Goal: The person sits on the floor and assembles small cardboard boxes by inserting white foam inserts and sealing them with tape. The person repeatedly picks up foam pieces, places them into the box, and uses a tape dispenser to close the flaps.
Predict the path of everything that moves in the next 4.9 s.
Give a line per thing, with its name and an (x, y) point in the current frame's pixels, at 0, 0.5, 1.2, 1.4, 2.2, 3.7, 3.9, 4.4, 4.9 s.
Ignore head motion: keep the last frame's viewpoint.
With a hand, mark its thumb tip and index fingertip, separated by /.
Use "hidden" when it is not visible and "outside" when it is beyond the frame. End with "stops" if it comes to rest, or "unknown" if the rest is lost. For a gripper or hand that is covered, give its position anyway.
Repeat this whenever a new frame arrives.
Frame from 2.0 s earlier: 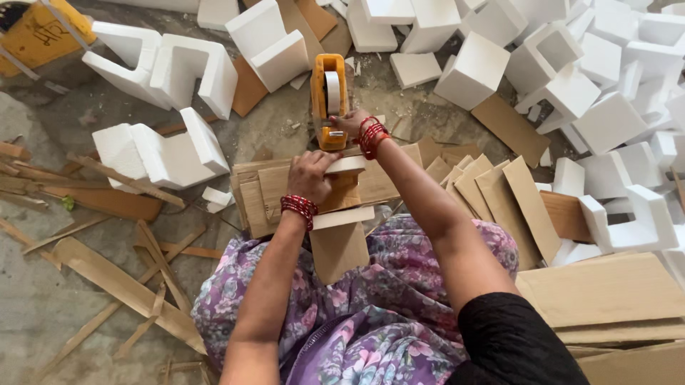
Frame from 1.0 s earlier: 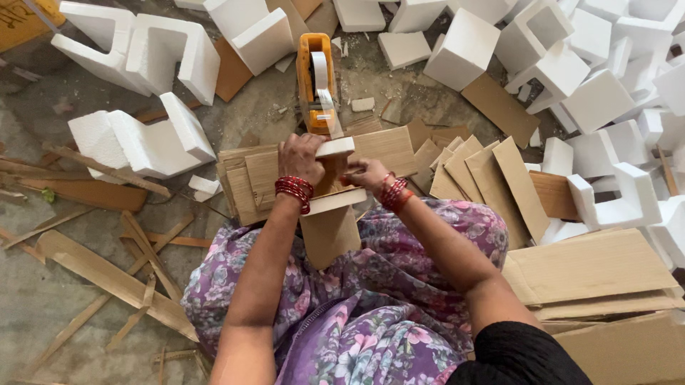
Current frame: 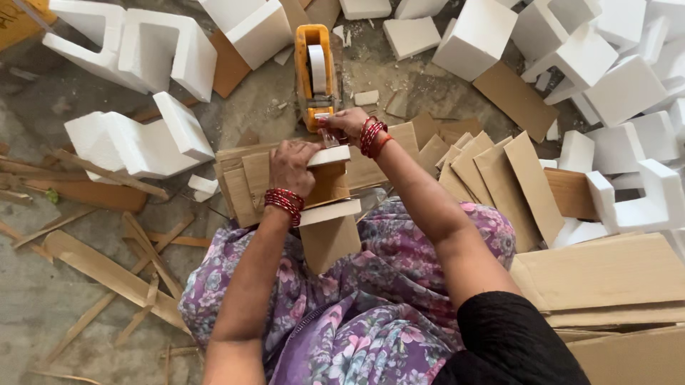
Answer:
U-shaped white foam insert with brown cardboard covering: (327, 186) (326, 184) (328, 186) (330, 187) (330, 186) (342, 187) stops
left hand: (301, 168)/(318, 146) (302, 165)/(321, 146) (301, 169)/(319, 150) (303, 171)/(321, 152) (303, 166)/(320, 146) (332, 171)/(328, 149) stops
right hand: (321, 118)/(322, 125) (321, 124)/(322, 127) (345, 140)/(336, 135) (355, 167)/(351, 122) (324, 165)/(337, 132) (325, 108)/(332, 116) (325, 110)/(334, 117) (327, 106)/(327, 111) (332, 107)/(340, 97)

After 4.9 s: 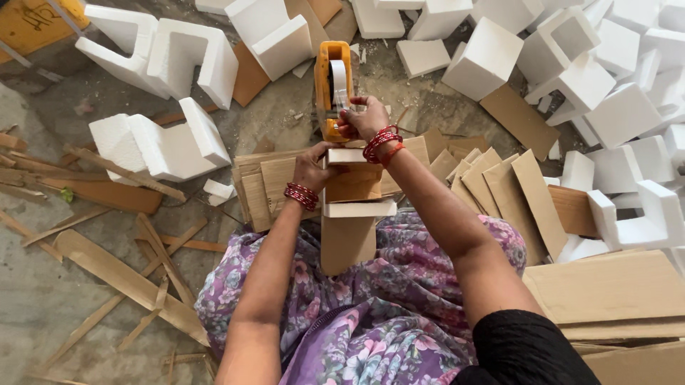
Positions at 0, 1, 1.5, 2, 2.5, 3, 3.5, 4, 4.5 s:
left hand: (345, 167)/(340, 146) (334, 159)/(336, 142) (336, 164)/(340, 146) (335, 168)/(343, 150) (334, 170)/(345, 149) (335, 168)/(346, 148) (330, 165)/(343, 149) (332, 165)/(347, 148) (344, 174)/(343, 149)
right hand: (344, 109)/(352, 101) (347, 179)/(358, 178) (351, 187)/(350, 187) (350, 200)/(343, 185) (347, 175)/(343, 172) (351, 178)/(346, 179) (345, 192)/(354, 197) (352, 191)/(351, 196) (349, 174)/(345, 180)

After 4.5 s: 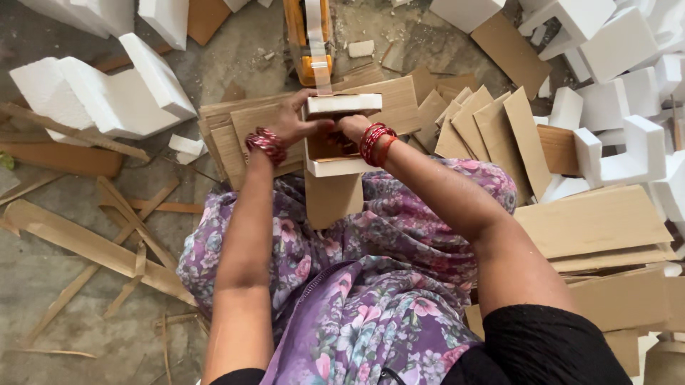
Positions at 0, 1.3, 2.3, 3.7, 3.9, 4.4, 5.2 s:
U-shaped white foam insert with brown cardboard covering: (339, 137) (340, 150) (339, 144) (340, 142) (336, 147) (332, 144) (309, 137)
left hand: (327, 125)/(325, 96) (328, 132)/(323, 111) (326, 132)/(320, 93) (325, 133)/(308, 111) (317, 131)/(303, 111) (301, 170)/(297, 171) (282, 141)/(280, 98)
right hand: (333, 125)/(329, 133) (315, 76)/(320, 81) (330, 106)/(345, 107) (320, 91)/(321, 91) (345, 123)/(329, 95) (344, 129)/(337, 107) (370, 122)/(360, 116)

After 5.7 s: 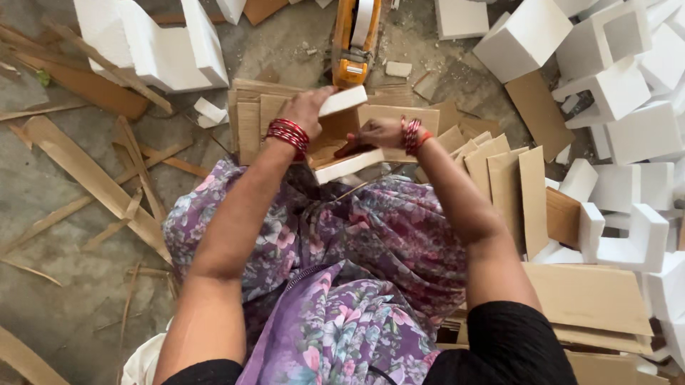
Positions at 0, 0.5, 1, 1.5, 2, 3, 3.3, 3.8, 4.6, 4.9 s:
U-shaped white foam insert with brown cardboard covering: (340, 133) (334, 137) (337, 135) (338, 122) (339, 119) (345, 120) (344, 119) (341, 124) stops
left hand: (312, 115)/(333, 87) (313, 117)/(334, 95) (314, 119)/(321, 94) (314, 100)/(328, 80) (327, 95)/(336, 74) (324, 96)/(350, 75) (322, 97)/(349, 76) stops
right hand: (354, 138)/(358, 149) (348, 134)/(338, 132) (338, 125)/(328, 125) (363, 107)/(378, 64) (362, 98)/(359, 78) (373, 104)/(371, 105) (368, 126)/(366, 127) (360, 108)/(373, 104) (353, 106)/(376, 73) (355, 114)/(362, 86)

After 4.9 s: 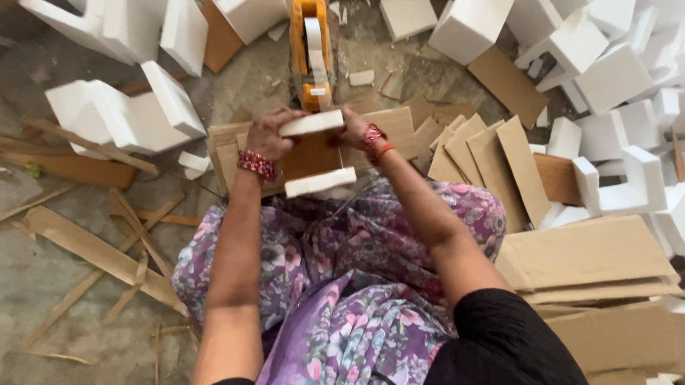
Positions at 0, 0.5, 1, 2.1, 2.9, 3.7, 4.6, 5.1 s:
U-shaped white foam insert with brown cardboard covering: (315, 153) (311, 166) (311, 160) (315, 193) (314, 194) (337, 157) (345, 147) (346, 148)
left hand: (288, 138)/(308, 115) (287, 148)/(302, 125) (286, 145)/(306, 118) (303, 188)/(319, 180) (288, 182)/(303, 166) (327, 137)/(326, 115) (332, 130)/(331, 107) (326, 127)/(328, 110)
right hand: (327, 139)/(327, 111) (315, 92)/(316, 103) (319, 94)/(319, 97) (330, 147)/(341, 136) (354, 153)/(354, 148) (345, 71)/(354, 84) (328, 62)/(332, 72) (346, 137)/(345, 141)

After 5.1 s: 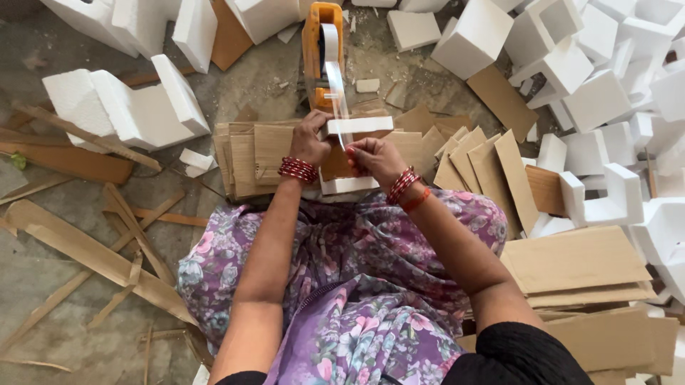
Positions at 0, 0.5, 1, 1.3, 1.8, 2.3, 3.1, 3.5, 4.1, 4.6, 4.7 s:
U-shaped white foam insert with brown cardboard covering: (352, 156) (352, 158) (348, 150) (358, 172) (359, 172) (355, 187) (339, 240) (342, 243) (339, 242) (353, 216) (350, 215)
left hand: (333, 135)/(336, 117) (325, 138)/(340, 117) (336, 136)/(333, 114) (344, 155)/(338, 133) (344, 158)/(340, 135) (342, 171)/(337, 148) (314, 247)/(287, 224) (320, 242)/(304, 229) (310, 226)/(307, 210) (325, 197)/(332, 162) (324, 193)/(334, 152)
right hand: (353, 145)/(352, 149) (345, 154)/(338, 152) (341, 146)/(341, 146) (343, 89)/(343, 94) (327, 97)/(327, 102) (331, 135)/(337, 131) (297, 215)/(304, 202) (282, 193)/(288, 188) (338, 221)/(326, 211) (354, 232)/(354, 192) (348, 236)/(345, 189)

